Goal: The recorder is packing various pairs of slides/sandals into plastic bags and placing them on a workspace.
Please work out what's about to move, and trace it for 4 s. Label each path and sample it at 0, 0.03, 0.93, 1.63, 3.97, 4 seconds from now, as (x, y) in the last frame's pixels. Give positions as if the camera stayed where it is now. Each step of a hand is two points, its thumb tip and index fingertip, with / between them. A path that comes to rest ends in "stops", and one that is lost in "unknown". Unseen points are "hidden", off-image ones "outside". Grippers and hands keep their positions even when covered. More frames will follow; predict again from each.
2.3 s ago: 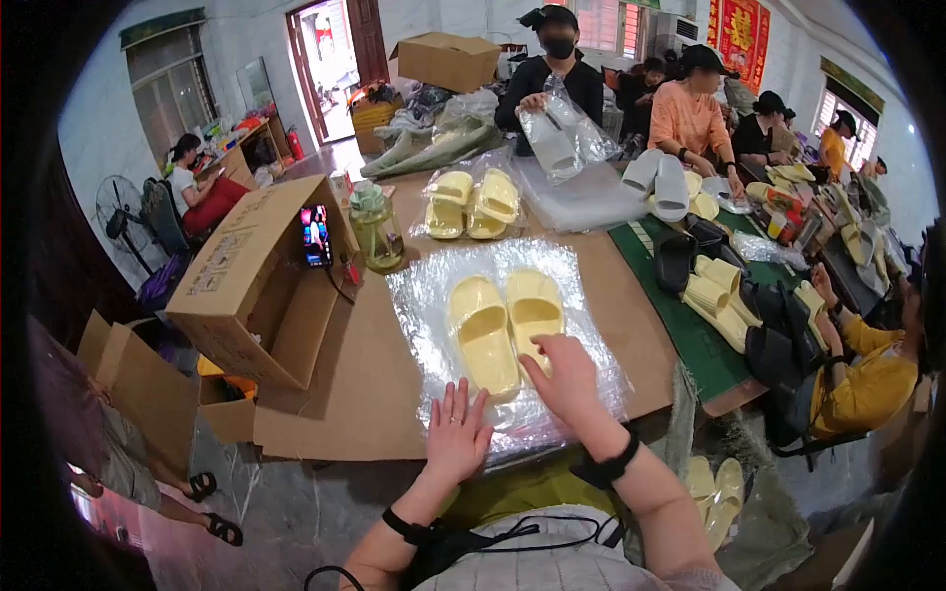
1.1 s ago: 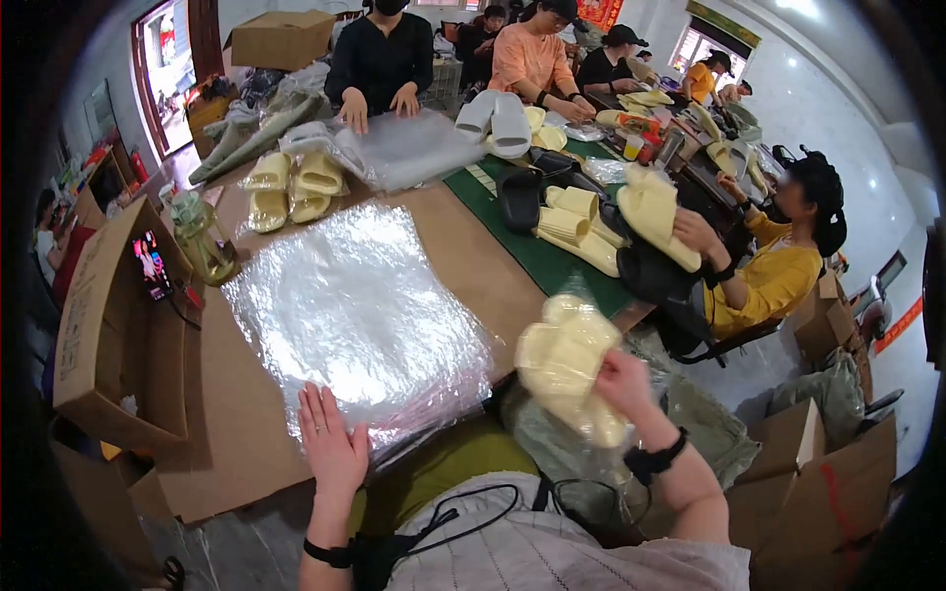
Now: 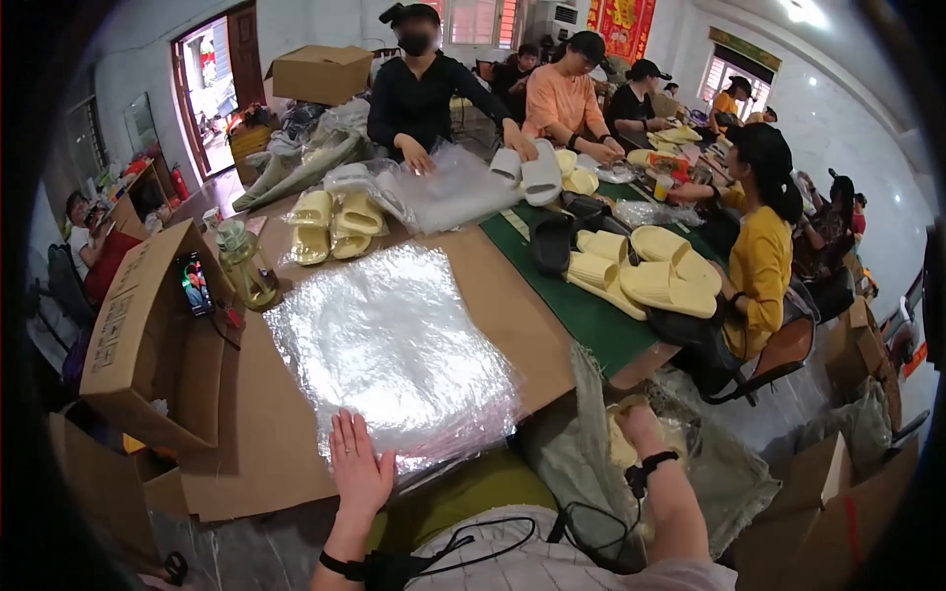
bagged pair of yellow slides: (636, 440) (633, 440) (622, 477) stops
pair of yellow slides: (670, 273) (670, 273) (626, 263) (456, 333) (551, 370) (557, 370)
right hand: (621, 409)/(630, 409) (624, 404)/(632, 406) (603, 281)/(618, 280) (469, 329)/(479, 317) (559, 372)/(564, 372) (565, 371)/(568, 371)

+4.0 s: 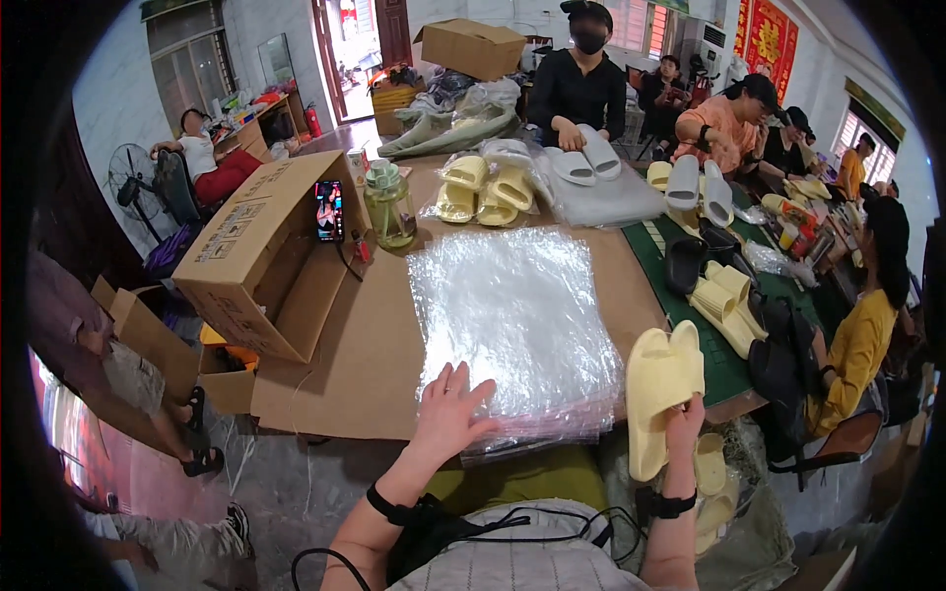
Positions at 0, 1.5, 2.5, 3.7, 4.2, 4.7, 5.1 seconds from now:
pair of yellow slides: (664, 389) (622, 424) (535, 370) (510, 323) stops
left hand: (495, 423)/(490, 385) (492, 375)/(496, 372) (537, 413)/(550, 397) (452, 404)/(440, 386) (451, 409)/(449, 412) (444, 411)/(451, 409) (425, 373)/(438, 371)
right hand: (672, 391)/(674, 392) (632, 434)/(639, 409) (540, 382)/(547, 375) (633, 420)/(626, 431) (605, 391)/(606, 397) (615, 390)/(613, 394) (625, 362)/(618, 361)

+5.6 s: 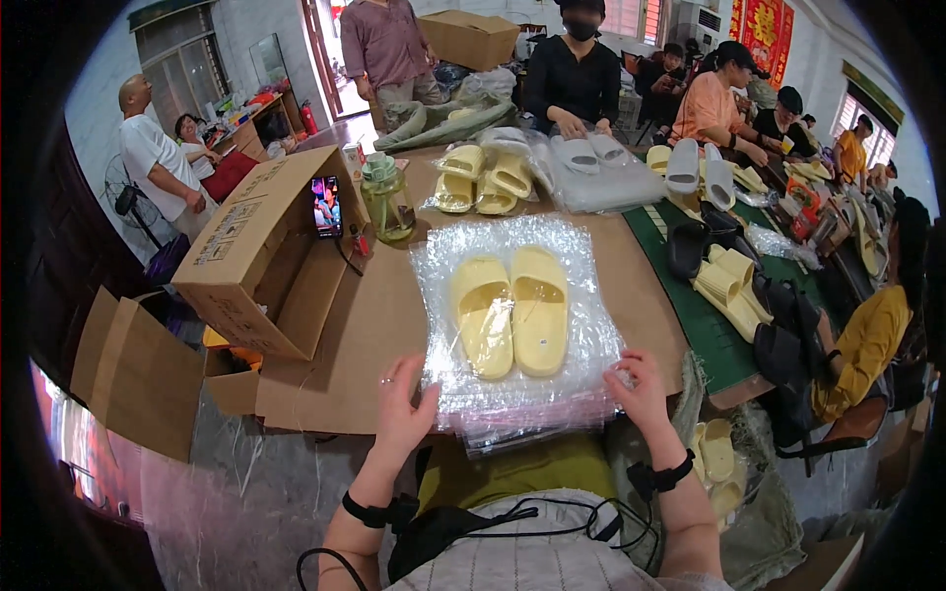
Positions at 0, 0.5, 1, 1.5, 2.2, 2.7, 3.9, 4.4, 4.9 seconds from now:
pair of yellow slides: (510, 312) (510, 312) (510, 312) (510, 312) (500, 310) (506, 306) (717, 475) (726, 466) (726, 466)
clear plastic bag: (514, 322) (515, 319) (515, 319) (512, 319) (505, 315) (509, 311) (715, 481) (726, 472) (726, 472)
left hand: (435, 390)/(430, 365) (490, 398)/(467, 353) stops
right hand: (608, 378)/(617, 366) (530, 432)/(533, 383) (554, 384)/(574, 327) (554, 346)/(568, 306) (493, 309)/(515, 306) (506, 300)/(514, 301) (712, 490)/(716, 497) (738, 495)/(739, 495) (778, 362)/(787, 357)

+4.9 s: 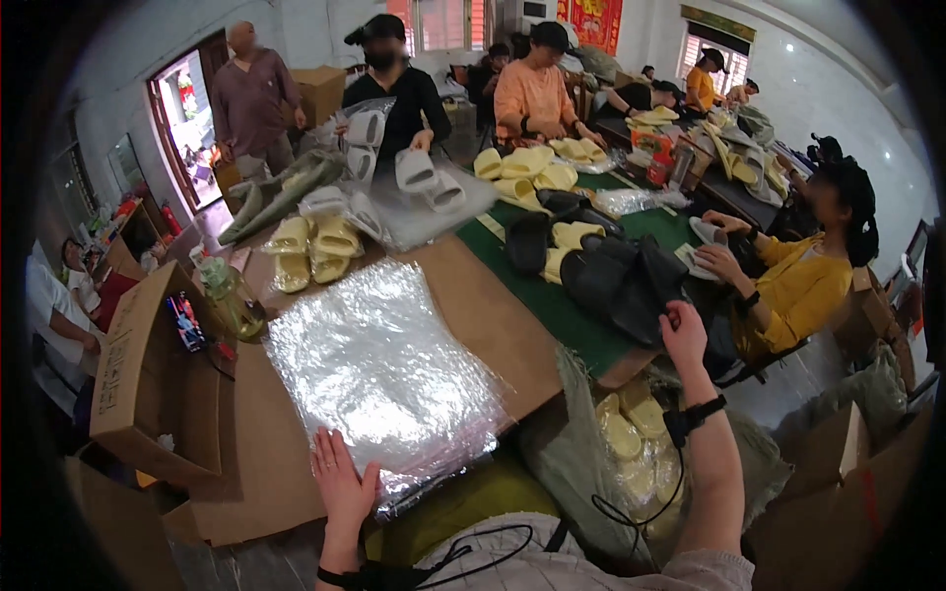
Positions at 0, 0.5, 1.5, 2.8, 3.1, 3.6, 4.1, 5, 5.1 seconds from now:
pair of black slides: (661, 288) (654, 271) (405, 358) (417, 367) (405, 374) (398, 364) (416, 389) (478, 366) (503, 354)
right hand: (666, 316)/(674, 307) (668, 259)/(681, 261) (380, 377)/(401, 371) (410, 370)/(425, 357) (397, 380)/(408, 357) (407, 362)/(419, 352) (404, 387)/(427, 381) (472, 363)/(492, 360) (497, 346)/(517, 347)

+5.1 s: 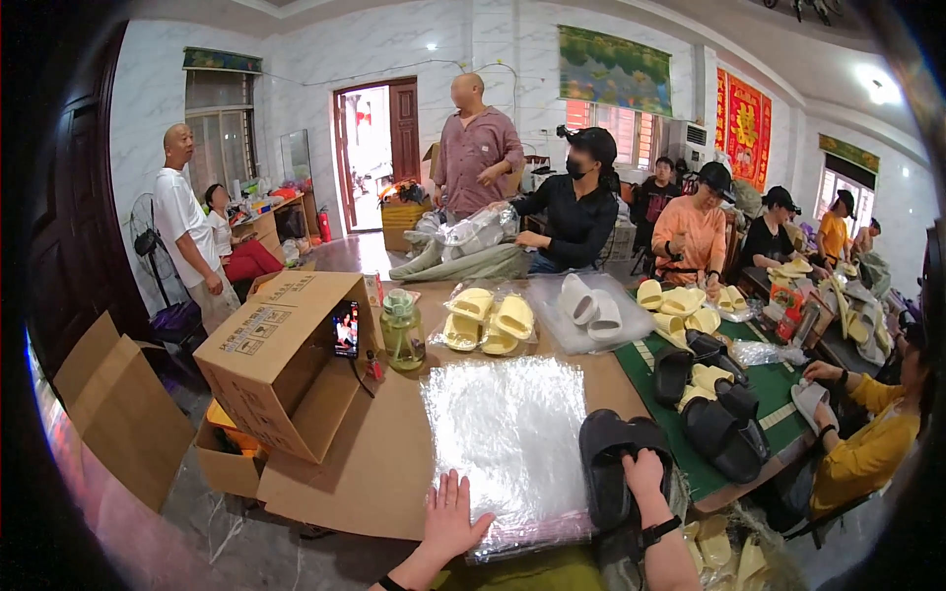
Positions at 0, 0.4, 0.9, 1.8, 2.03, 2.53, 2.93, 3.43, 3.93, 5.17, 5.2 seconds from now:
pair of black slides: (624, 462) (631, 461) (624, 497) (561, 527) (568, 534) (568, 519) (522, 467) (515, 434) (515, 442) stops
left hand: (493, 517)/(462, 480) (489, 519)/(457, 476) (491, 522)/(488, 473) (494, 489)/(502, 477) (504, 475)/(508, 470) (534, 498)/(542, 478) (539, 507)/(557, 487) (507, 508)/(509, 470) (463, 520)/(449, 484) (442, 511)/(447, 507) (441, 506)/(445, 505)
right hand: (622, 454)/(637, 460) (638, 455)/(645, 457) (631, 516)/(644, 502) (567, 537)/(580, 529) (576, 555)/(595, 547) (556, 524)/(576, 524) (519, 475)/(530, 473) (505, 427)/(524, 427) (587, 506)/(601, 483) (607, 495)/(604, 497) (609, 490)/(605, 494)

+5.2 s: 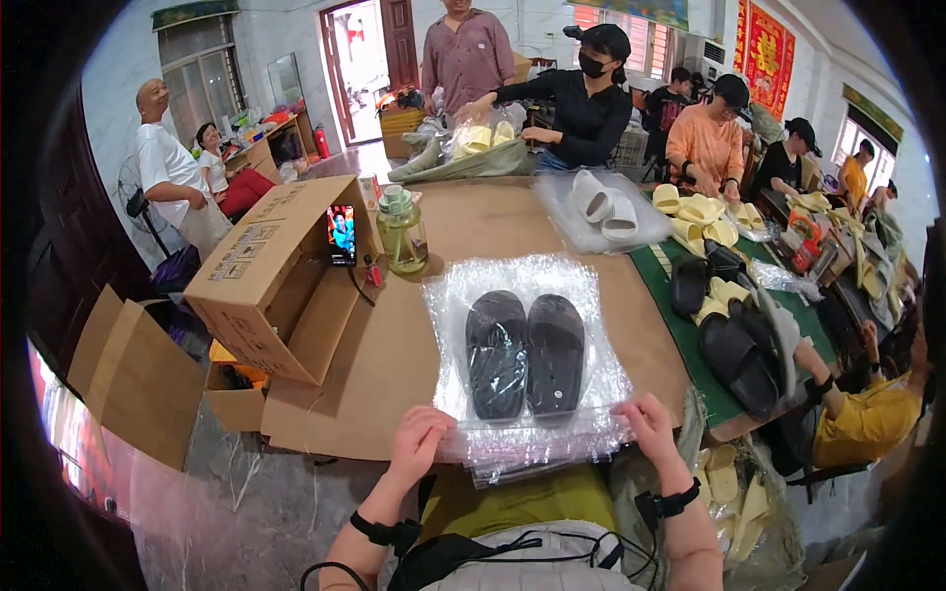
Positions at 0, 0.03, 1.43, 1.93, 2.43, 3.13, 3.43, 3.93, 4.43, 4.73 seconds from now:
pair of black slides: (525, 353) (525, 353) (525, 353) (525, 353) (525, 353) (525, 353) (525, 353) (525, 353) (523, 345) (552, 350)
clear plastic bag: (525, 362) (526, 362) (528, 360) (529, 360) (524, 352) (526, 352) (526, 352) (526, 352) (525, 349) (553, 355)
left hand: (448, 429)/(454, 425) (447, 424)/(452, 423) (509, 425)/(495, 385) (509, 430)/(492, 391) (508, 426)/(490, 388) (509, 429)/(492, 391) (509, 431)/(494, 392) (509, 427)/(492, 387) (510, 426)/(483, 384) (511, 425)/(472, 383)
right hand: (623, 413)/(619, 415) (625, 407)/(620, 411) (610, 409)/(629, 377) (502, 447)/(511, 403) (560, 408)/(585, 365) (563, 404)/(592, 366) (520, 439)/(530, 398) (529, 363)/(548, 353) (518, 333)/(534, 336) (552, 335)/(562, 338)

